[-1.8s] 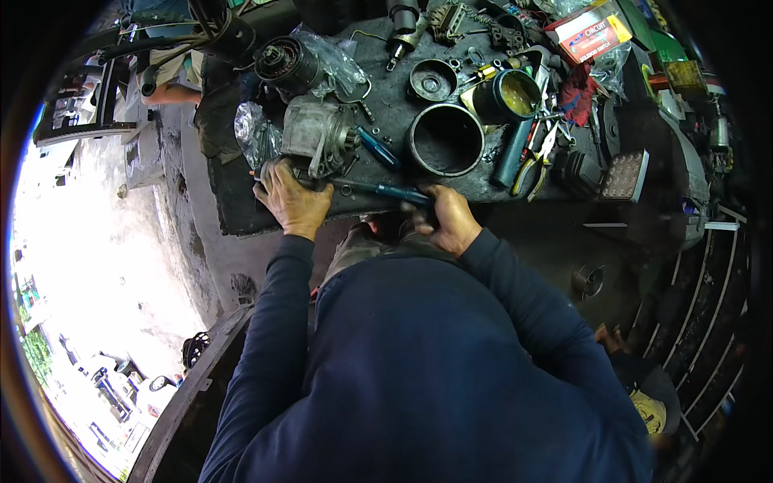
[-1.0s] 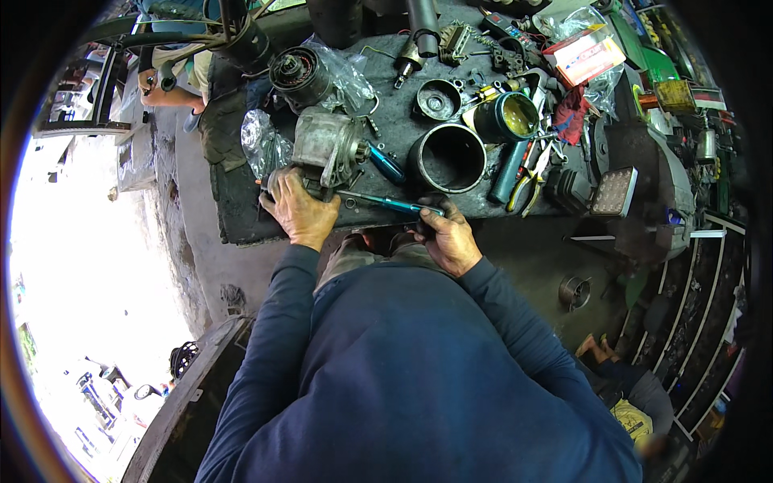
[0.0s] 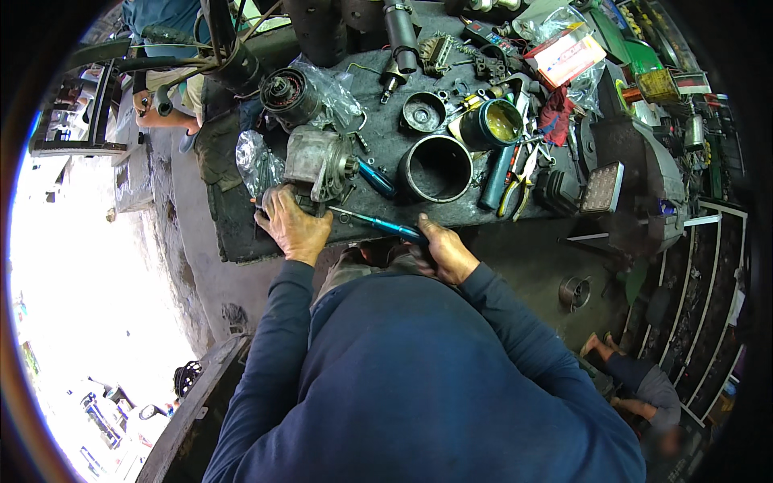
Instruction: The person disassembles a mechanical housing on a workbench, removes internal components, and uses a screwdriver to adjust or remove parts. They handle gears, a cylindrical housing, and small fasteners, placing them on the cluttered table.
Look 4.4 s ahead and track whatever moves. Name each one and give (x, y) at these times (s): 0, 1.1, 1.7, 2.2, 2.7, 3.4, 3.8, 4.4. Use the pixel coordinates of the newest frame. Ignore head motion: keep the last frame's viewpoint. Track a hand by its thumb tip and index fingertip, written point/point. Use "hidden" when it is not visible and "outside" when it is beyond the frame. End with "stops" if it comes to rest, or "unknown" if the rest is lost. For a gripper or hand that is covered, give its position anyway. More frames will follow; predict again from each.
right hand: (400, 233)/(398, 233) (421, 213)/(415, 211) (414, 215)/(406, 214) (400, 229)/(386, 229) (404, 229)/(397, 218) (397, 229)/(393, 212) (401, 224)/(393, 220) (395, 236)/(386, 236)

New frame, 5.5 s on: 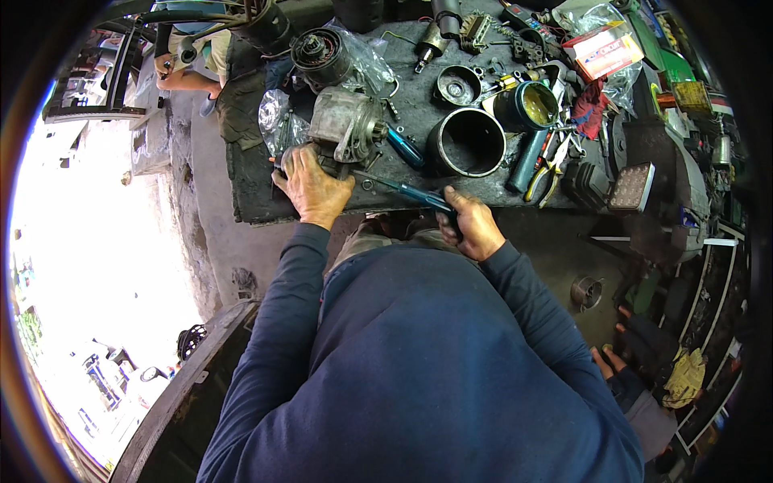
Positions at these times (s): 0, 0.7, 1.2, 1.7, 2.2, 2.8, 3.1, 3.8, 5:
blue-handled screwdriver: (411, 192) (407, 187) (409, 185) (409, 185) (408, 192) (463, 199) (565, 163) (570, 132) (570, 132)
right hand: (434, 194)/(427, 198) (447, 185)/(437, 187) (457, 178)/(439, 181) (450, 180)/(435, 186) (428, 213)/(423, 203) (492, 219)/(494, 205) (568, 189)/(570, 181) (380, 187)/(382, 188) (357, 166)/(359, 173)

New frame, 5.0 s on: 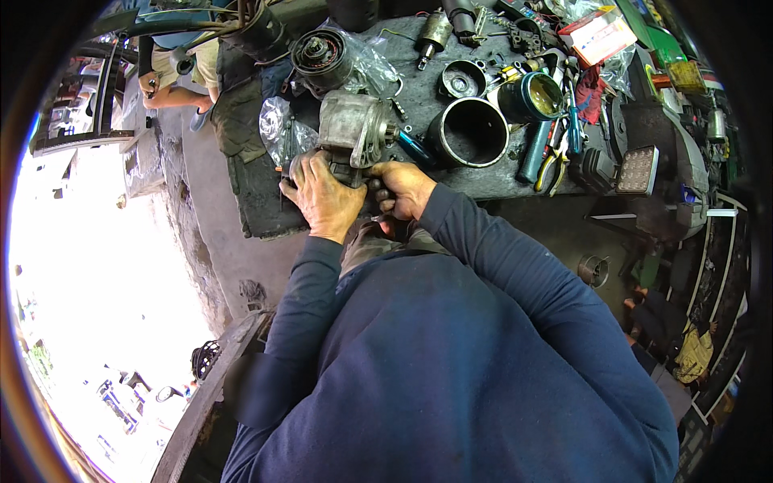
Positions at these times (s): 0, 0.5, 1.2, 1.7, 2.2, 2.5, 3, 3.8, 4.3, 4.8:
silver cylindrical solenoid: (316, 165) (321, 170) (314, 168) (307, 169) (307, 169) (307, 169) (302, 166) (303, 153) (288, 152) (314, 144)
left hand: (358, 182)/(323, 154) (343, 194)/(306, 158) (318, 160)/(328, 163) (311, 160)/(323, 165) (336, 160)/(334, 161) (331, 163)/(333, 162) (299, 156)/(325, 158) (314, 141)/(317, 150) (309, 149)/(294, 159) (329, 175)/(322, 173)

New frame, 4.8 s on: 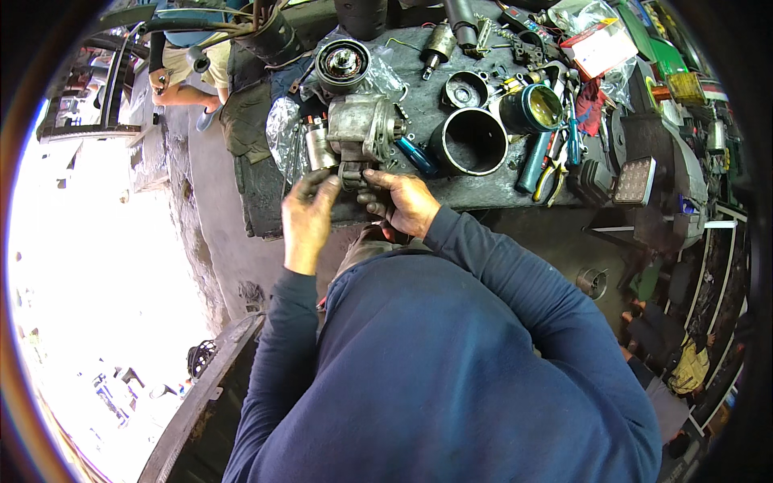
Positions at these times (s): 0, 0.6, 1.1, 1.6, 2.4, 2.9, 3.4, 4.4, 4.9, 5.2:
blue-handled screwdriver: (574, 133) (574, 133) (574, 133) (574, 133) (574, 133) (575, 132) (584, 137) (631, 166) (626, 152) (620, 139)
grey cast-metal gear housing: (361, 133) (359, 132) (360, 132) (359, 133) (367, 144) (450, 147) (457, 142) (498, 131) stops
long thin bolt: hidden hidden (376, 175) (385, 178) (534, 200) hidden hidden hidden hidden hidden
left hand: (333, 179)/(326, 176) (346, 181)/(345, 172) (347, 181)/(347, 174) (336, 177)/(337, 170) (377, 183)/(355, 162) (414, 185)/(407, 152) (416, 173)/(414, 134) (485, 174)/(470, 99) (512, 155)/(480, 101) (511, 157)/(480, 98)
right hand: (368, 170)/(360, 175) (379, 178)/(361, 179) (380, 170)/(375, 181) (395, 177)/(395, 191) (529, 200)/(524, 196) (555, 163)/(559, 159) (558, 137)/(564, 130) (734, 192)/(685, 169) (707, 187)/(627, 165) (666, 112)/(611, 113)

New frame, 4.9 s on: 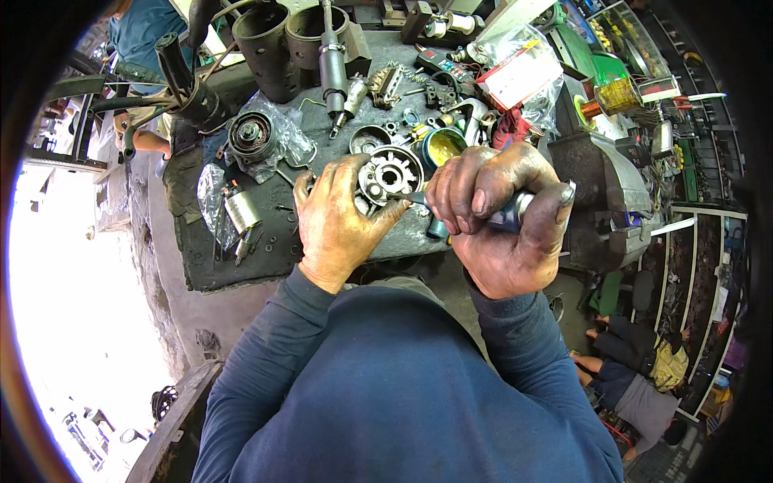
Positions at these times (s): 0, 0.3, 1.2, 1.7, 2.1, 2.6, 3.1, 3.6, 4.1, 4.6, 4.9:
blue-handled screwdriver: (441, 200) (440, 187) (431, 189) (429, 191) (458, 142) (453, 145) (447, 148) (442, 151) (408, 160) (477, 158) (479, 138)
left hand: (402, 207)/(366, 159) (403, 209)/(365, 156) (386, 223)/(355, 148) (383, 223)/(368, 150) (385, 206)/(376, 183) (366, 209)/(364, 185) (359, 214)/(360, 188) (355, 217)/(358, 190) (353, 220)/(358, 190) (357, 224)/(364, 193) (364, 229)/(369, 200)
right hand: (579, 210)/(472, 209) (502, 135)/(443, 157) (432, 123)/(416, 137) (432, 119)/(404, 139) (384, 137)/(381, 156) (359, 157)/(371, 156) (367, 161)/(340, 173) (400, 168)/(376, 139) (361, 245)/(355, 162) (427, 239)/(381, 185) (430, 264)/(389, 230)

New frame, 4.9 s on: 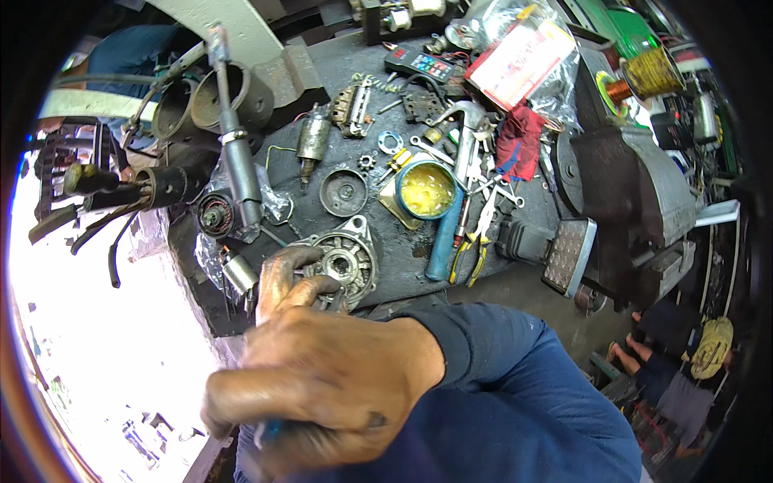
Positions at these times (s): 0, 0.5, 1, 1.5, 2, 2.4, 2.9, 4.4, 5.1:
blue-handled screwdriver: (271, 430) (253, 340) (312, 337) (299, 345) (296, 356) (274, 361) (288, 342) (383, 396) (281, 344)
grey cast-metal gear housing: (338, 266) (264, 284) (263, 302) (254, 312) (256, 326) (236, 358) (310, 396) (305, 407) (261, 395)
left hand: (337, 304)/(332, 281) (368, 305)/(349, 281) (376, 304)/(358, 271) (375, 289)/(364, 270) (379, 278)/(362, 258) (375, 278)/(356, 263) (341, 284)/(335, 263) (428, 277)/(427, 270) (318, 303)/(300, 282)
right hand: (280, 476)/(270, 425) outside/(270, 397) (347, 384)/(321, 343) (324, 382)/(278, 315) (299, 365)/(270, 312) (267, 370)/(243, 301) (249, 328)/(242, 278) (544, 394)/(443, 371) (245, 323)/(270, 299)

